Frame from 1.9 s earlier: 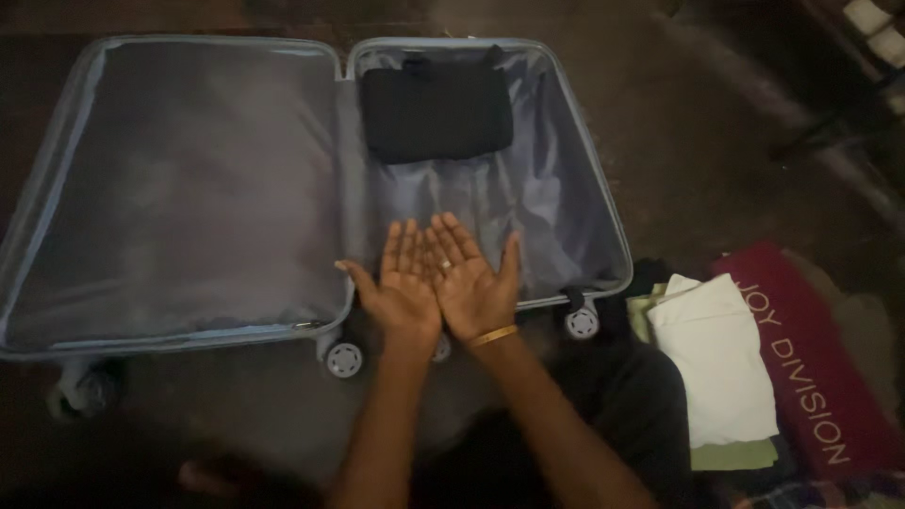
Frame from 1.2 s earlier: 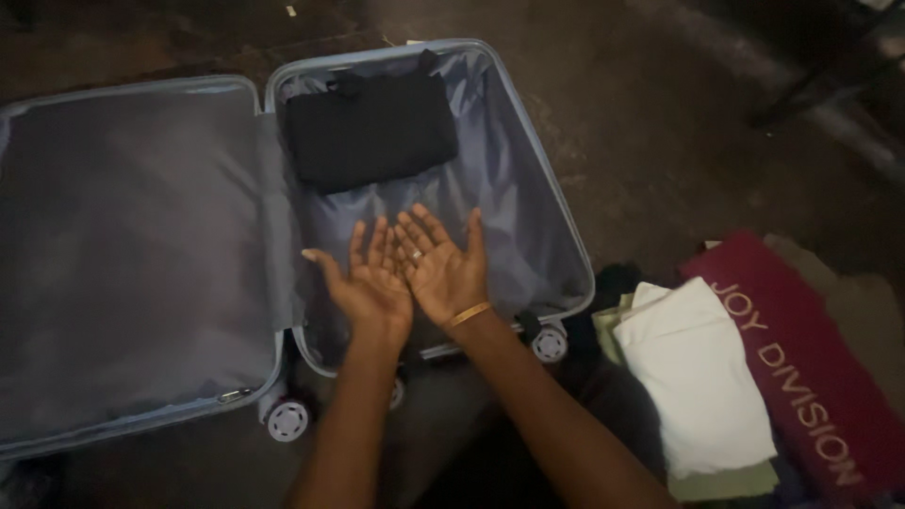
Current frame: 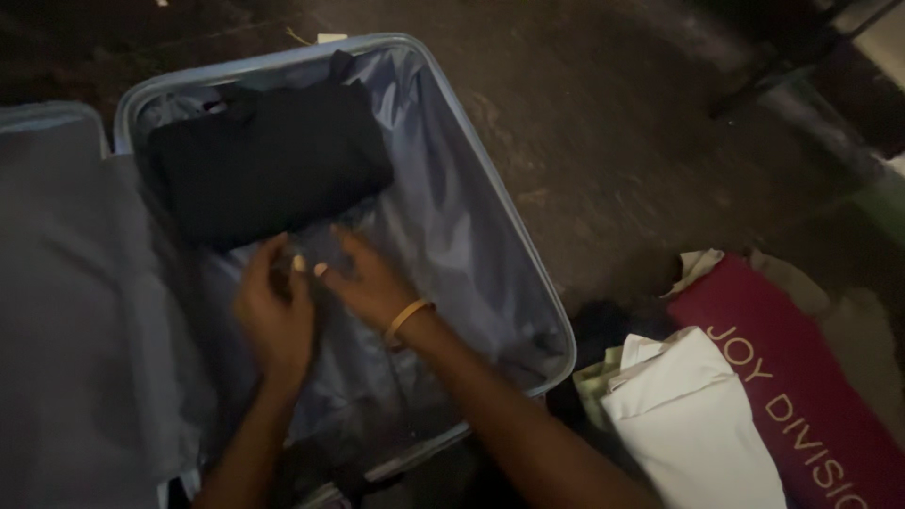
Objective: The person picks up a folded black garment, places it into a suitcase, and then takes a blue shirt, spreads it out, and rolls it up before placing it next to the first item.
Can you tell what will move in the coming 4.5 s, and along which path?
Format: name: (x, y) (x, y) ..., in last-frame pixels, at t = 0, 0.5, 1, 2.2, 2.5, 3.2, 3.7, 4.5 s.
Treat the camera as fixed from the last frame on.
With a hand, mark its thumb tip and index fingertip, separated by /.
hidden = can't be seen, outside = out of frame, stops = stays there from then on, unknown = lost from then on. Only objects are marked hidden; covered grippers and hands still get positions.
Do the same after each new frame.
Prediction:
folded black garment: (269, 163) (269, 163) (269, 163) (262, 155) (263, 152) (275, 155) (275, 169) (279, 204)
left hand: (299, 263)/(282, 242) (325, 279)/(283, 246) (316, 277)/(271, 242) (244, 217)/(237, 151) (244, 196)/(239, 149) (255, 205)/(250, 152) (264, 212)/(254, 165) (286, 253)/(264, 192)
right hand: (316, 268)/(331, 223) (325, 282)/(340, 225) (340, 288)/(341, 229) (311, 210)/(263, 149) (300, 189)/(263, 145) (294, 184)/(269, 146) (297, 201)/(267, 160) (324, 237)/(274, 196)

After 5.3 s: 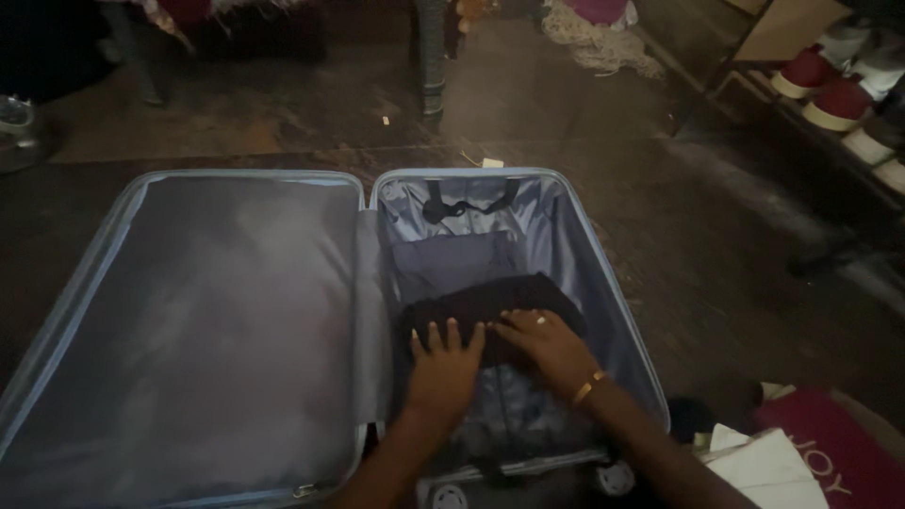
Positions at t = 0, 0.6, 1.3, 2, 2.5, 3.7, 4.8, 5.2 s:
folded black garment: (489, 317) (491, 354) (450, 349) (255, 383) (239, 381) (236, 374) (222, 381) (226, 382)
left hand: (466, 366)/(476, 323) (449, 392)/(443, 349) (371, 291)/(363, 282) (127, 356)/(118, 371) (142, 359)/(111, 327) (173, 378)/(179, 364) (178, 428)/(175, 393) (213, 411)/(193, 407)
right hand: (523, 350)/(494, 321) (543, 372)/(521, 344) (491, 319)/(500, 315) (329, 324)/(342, 293) (301, 307)/(296, 272) (289, 323)/(301, 316) (317, 371)/(293, 339) (353, 381)/(303, 364)

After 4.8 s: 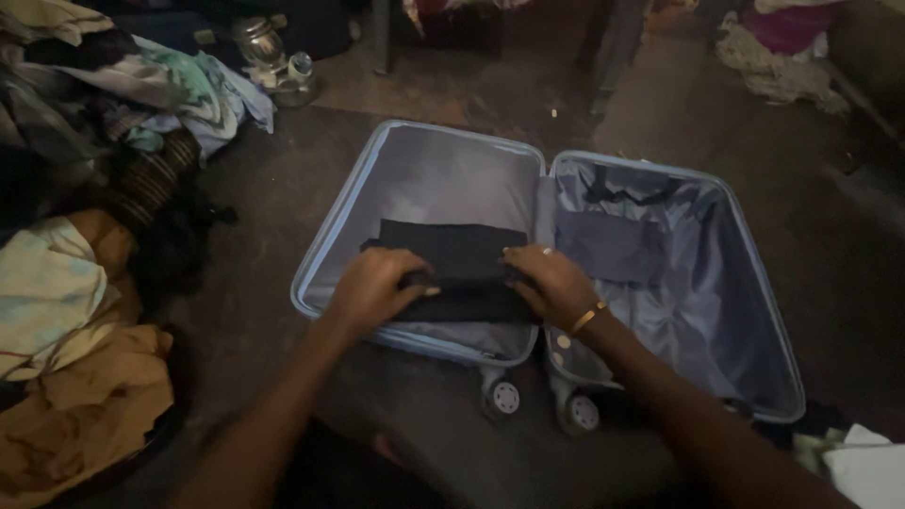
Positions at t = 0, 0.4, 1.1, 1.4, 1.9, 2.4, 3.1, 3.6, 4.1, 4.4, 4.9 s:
folded black garment: (455, 273) (449, 278) (448, 289) (451, 289) (445, 284) (450, 287) (450, 287) (454, 283) (472, 293) stops
left hand: (431, 293)/(425, 273) (442, 293)/(421, 291) (451, 275)/(432, 236) (441, 273)/(418, 239) (431, 267)/(417, 229) (435, 282)/(418, 248) (397, 279)/(363, 300) (394, 271)/(384, 286) (345, 264)/(405, 273) (388, 302)/(403, 299) (388, 303)/(409, 289)
right hand: (516, 285)/(505, 257) (536, 303)/(503, 280) (467, 281)/(474, 243) (485, 282)/(498, 243) (471, 276)/(485, 232) (480, 285)/(485, 249) (512, 277)/(528, 281) (512, 276)/(517, 286) (555, 287)/(534, 285) (595, 285)/(563, 291) (583, 332)/(570, 319)

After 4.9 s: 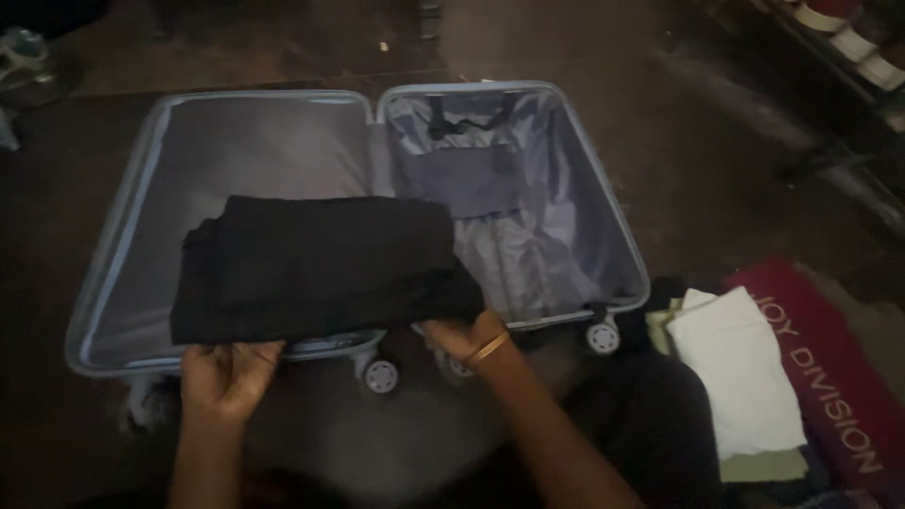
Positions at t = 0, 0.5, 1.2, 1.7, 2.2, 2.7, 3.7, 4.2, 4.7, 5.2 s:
folded black garment: (325, 269) (393, 267) (560, 263) (681, 335) (717, 347) (702, 361) (714, 355) (711, 367) (707, 366) (729, 359)
left hand: (211, 310)/(241, 285) (290, 295)/(330, 254) (511, 230)/(526, 246) (663, 263)/(685, 270) (717, 280)/(715, 273) (720, 295)/(702, 291) (790, 346)/(814, 305) (782, 351)/(797, 308) (769, 342)/(777, 296) (732, 320)/(723, 288)
right hand: (454, 275)/(436, 266) (520, 296)/(493, 282) (703, 333)/(671, 304) (794, 421)/(747, 385) (828, 433)/(785, 405) (832, 434)/(809, 431) (794, 376)/(827, 347) (837, 388)/(859, 364) (789, 388)/(815, 361) (830, 388)/(836, 367)

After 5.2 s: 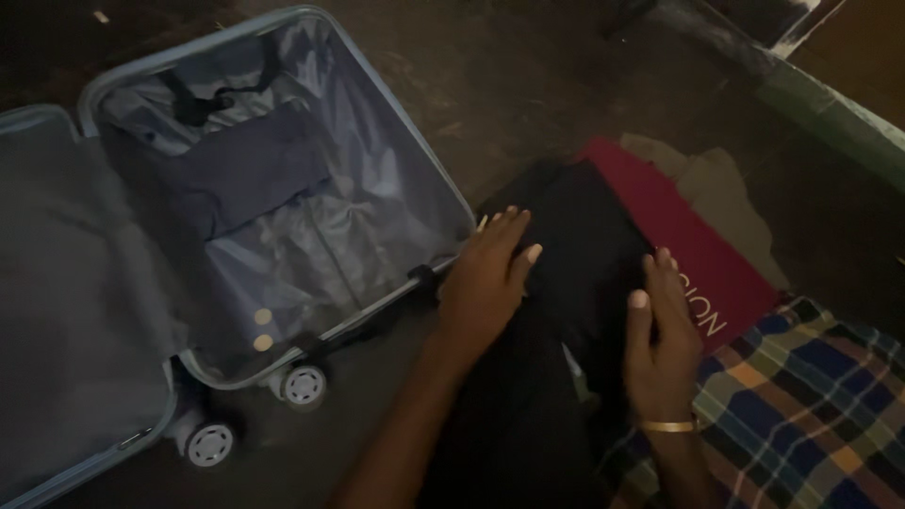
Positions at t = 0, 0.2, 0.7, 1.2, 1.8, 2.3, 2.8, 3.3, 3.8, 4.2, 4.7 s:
blue shirt: (247, 170) (247, 170) (247, 170) (247, 170) (231, 161) (212, 155) (219, 175) (223, 215) (163, 247) (196, 250) (160, 318)
left hand: (539, 243)/(527, 206) (486, 234)/(483, 204) (299, 241)/(327, 225) (156, 265)/(190, 247) (211, 217)/(186, 214) (195, 196)/(186, 209) (181, 212)/(178, 223) (150, 220)/(176, 233) (40, 206)/(63, 224) (162, 291)/(123, 290) outside/(53, 321)
right hand: (640, 290)/(651, 258) (598, 268)/(612, 228) (396, 230)/(404, 186) (303, 181)/(284, 187) (243, 180)/(242, 183) (213, 196)/(210, 197) (198, 216)/(196, 210) (159, 199)/(160, 198) (75, 160)/(82, 161) (61, 126)/(66, 126) (39, 139)/(57, 135)

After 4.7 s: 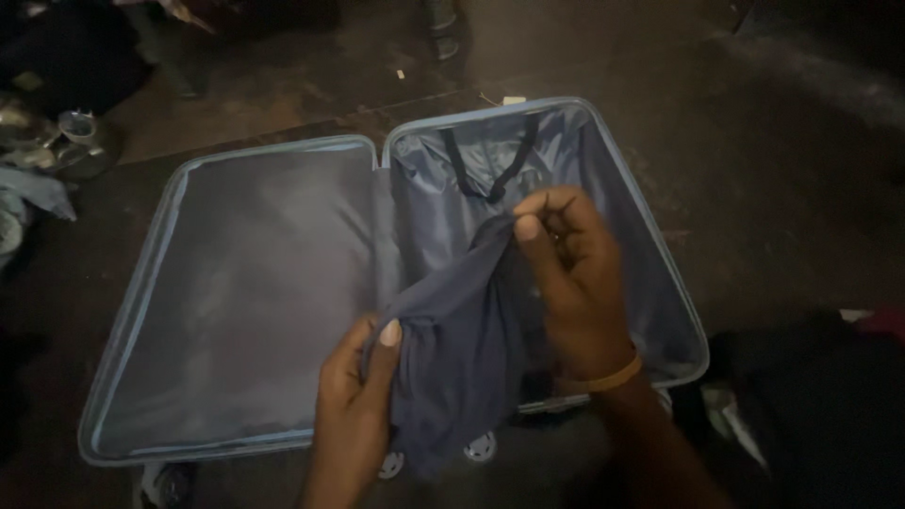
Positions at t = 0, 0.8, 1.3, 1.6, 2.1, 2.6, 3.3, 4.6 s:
blue shirt: (452, 346) (334, 365) (297, 324) (304, 319) (333, 341) (376, 327) (347, 333) (308, 347)
left hand: (394, 326)/(418, 330) (184, 335)/(239, 315) (80, 328)/(148, 289) (165, 300)/(148, 288) (229, 308)/(177, 301) (208, 328)/(141, 311) (361, 372)/(356, 353) (210, 348)/(230, 309)
right hand: (520, 220)/(518, 216) (318, 341)/(318, 323) (276, 351)/(284, 321) (263, 335)/(267, 319) (318, 323)/(316, 313) (497, 340)/(501, 296) (440, 255)/(440, 232) (368, 304)/(372, 291)

